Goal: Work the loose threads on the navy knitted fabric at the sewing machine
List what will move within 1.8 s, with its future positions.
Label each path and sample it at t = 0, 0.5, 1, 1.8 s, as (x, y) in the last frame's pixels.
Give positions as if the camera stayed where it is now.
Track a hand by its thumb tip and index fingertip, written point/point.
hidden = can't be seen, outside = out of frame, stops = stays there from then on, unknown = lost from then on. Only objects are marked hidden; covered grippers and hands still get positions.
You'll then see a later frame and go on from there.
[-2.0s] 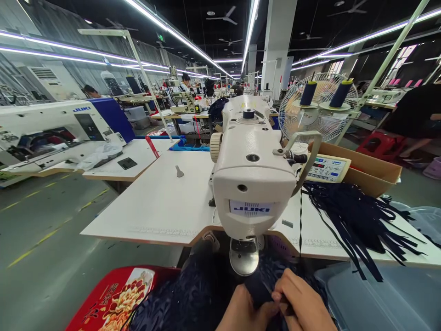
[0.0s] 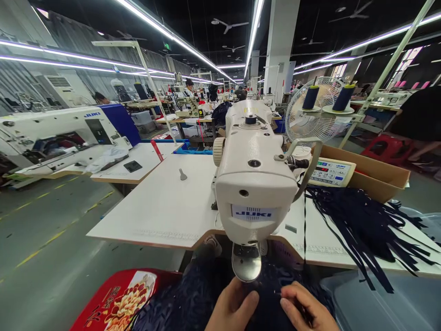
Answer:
navy knitted fabric: (265, 299) (267, 302) (270, 308) (270, 310)
left hand: (260, 294)/(261, 287) (270, 305)/(260, 322) (265, 294)/(264, 308) (265, 296)/(269, 308)

